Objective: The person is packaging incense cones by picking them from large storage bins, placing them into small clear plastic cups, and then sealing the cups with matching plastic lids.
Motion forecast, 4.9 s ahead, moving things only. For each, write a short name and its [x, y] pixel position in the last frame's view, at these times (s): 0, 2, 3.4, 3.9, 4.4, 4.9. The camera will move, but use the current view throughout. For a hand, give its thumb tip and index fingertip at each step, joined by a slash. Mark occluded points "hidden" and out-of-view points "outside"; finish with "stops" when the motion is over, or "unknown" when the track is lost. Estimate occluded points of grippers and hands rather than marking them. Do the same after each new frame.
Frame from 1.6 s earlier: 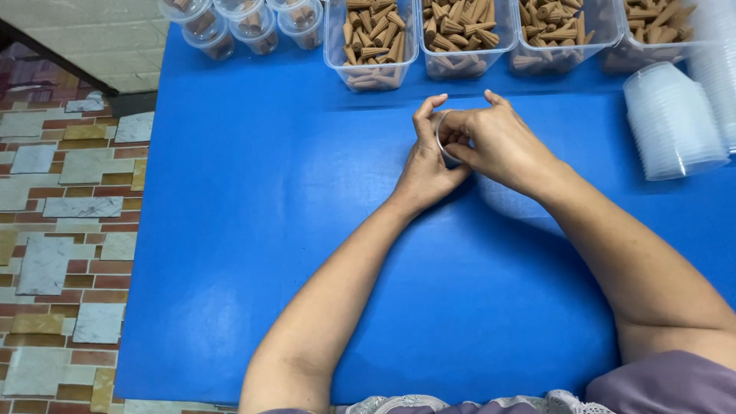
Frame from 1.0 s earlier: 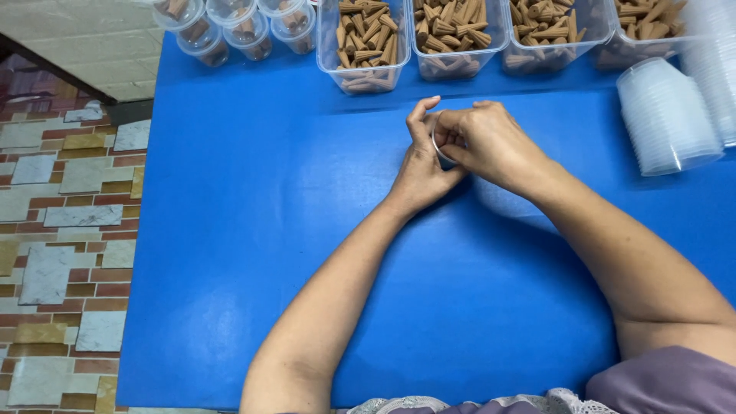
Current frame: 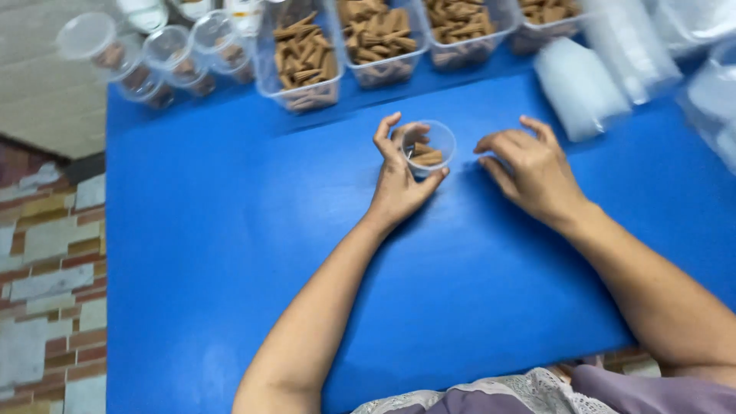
small clear plastic cup: [427, 148] [509, 168] [427, 165] [415, 155] [422, 148] [423, 142]
round clear plastic lid: hidden [732, 95] [427, 160] [415, 152] [422, 144] [423, 138]
bunch of brown incense cones: [425, 154] [505, 171] [426, 164] [415, 154] [421, 146] [421, 142]
left hand: [445, 169]/[403, 120] [521, 194]/[485, 132] [416, 163]/[404, 154] [407, 155]/[392, 148] [414, 155]/[396, 137] [421, 156]/[396, 127]
right hand: [483, 159]/[479, 153] [702, 64]/[698, 66] [450, 142]/[440, 128] [439, 151]/[434, 137] [446, 140]/[442, 126] [433, 156]/[438, 116]

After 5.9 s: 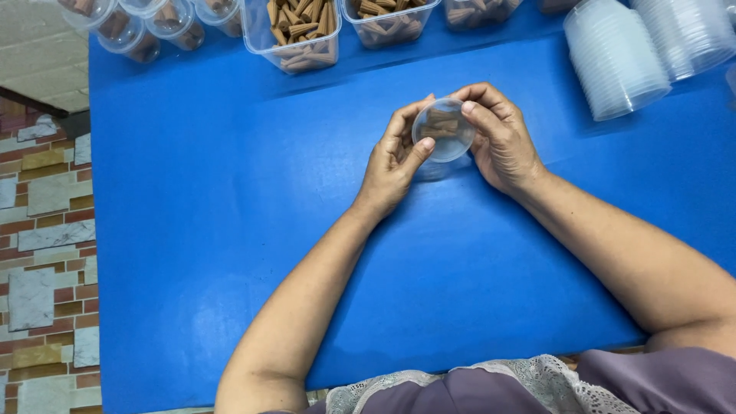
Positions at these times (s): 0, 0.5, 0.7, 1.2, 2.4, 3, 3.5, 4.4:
small clear plastic cup: [442, 131] [443, 135] [431, 131] [427, 149] [424, 148] [429, 135] [427, 146] [424, 145]
round clear plastic lid: [443, 130] [444, 135] [431, 130] [427, 149] [424, 148] [430, 135] [427, 146] [424, 145]
bunch of brown incense cones: [440, 124] [443, 129] [431, 125] [426, 145] [422, 143] [425, 133] [425, 143] [426, 139]
left hand: [433, 139]/[429, 101] [432, 137]/[439, 103] [409, 120]/[412, 109] [422, 129]/[428, 122] [414, 122]/[430, 116] [408, 118]/[417, 114] [416, 124]/[425, 120] [418, 122]/[425, 117]
right hand: [462, 103]/[456, 98] [459, 106]/[451, 100] [451, 113]/[444, 101] [444, 128]/[444, 123] [442, 133]/[443, 120] [450, 125]/[448, 111] [447, 128]/[452, 124] [444, 127]/[447, 119]

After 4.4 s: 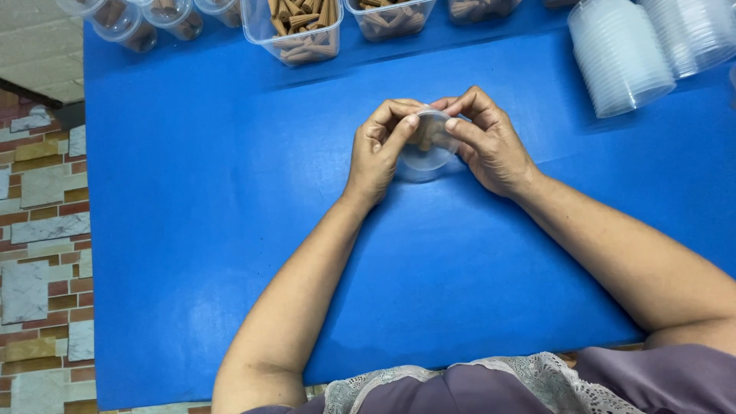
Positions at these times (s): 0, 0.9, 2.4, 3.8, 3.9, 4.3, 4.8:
small clear plastic cup: [425, 140] [430, 132] [428, 141] [441, 133] [446, 132] [452, 130] [337, 77]
round clear plastic lid: [425, 140] [432, 132] [429, 142] [445, 133] [448, 131] [452, 127] [337, 73]
bunch of brown incense cones: [427, 135] [426, 127] [428, 133] [444, 128] [441, 131] [450, 130] [335, 86]
left hand: [420, 116]/[427, 112] [415, 114]/[421, 107] [416, 114]/[419, 115] [439, 134]/[437, 94] [458, 153]/[442, 95] [456, 157]/[454, 106] [368, 98]/[310, 62]
right hand: [445, 123]/[448, 114] [452, 113]/[450, 105] [447, 121]/[441, 110] [462, 107]/[466, 107] [466, 105]/[470, 107] [470, 101]/[474, 104] [477, 100]/[444, 101]

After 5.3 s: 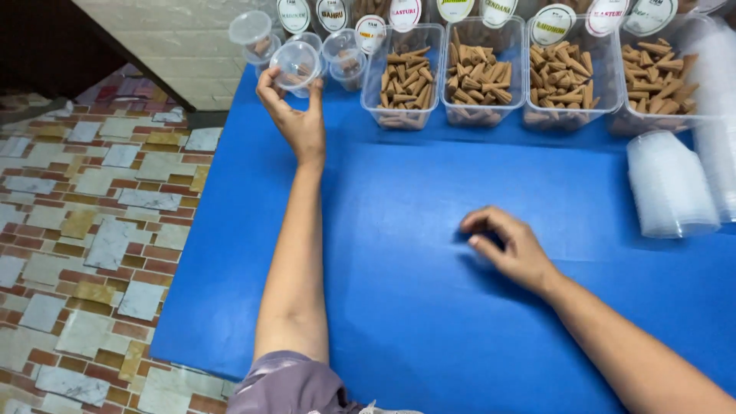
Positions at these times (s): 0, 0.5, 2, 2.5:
small clear plastic cup: [296, 69] [299, 44] [302, 35] [302, 35]
round clear plastic lid: [294, 64] [297, 37] [299, 28] [299, 28]
bunch of brown incense cones: [293, 77] [300, 49] [305, 44] [305, 44]
left hand: [316, 78]/[278, 70] [311, 54]/[272, 42] [352, 105]/[329, 96] [519, 239]/[528, 231]
right hand: [472, 239]/[467, 228] [462, 251]/[456, 249] [459, 247]/[456, 249] [468, 247]/[467, 246]

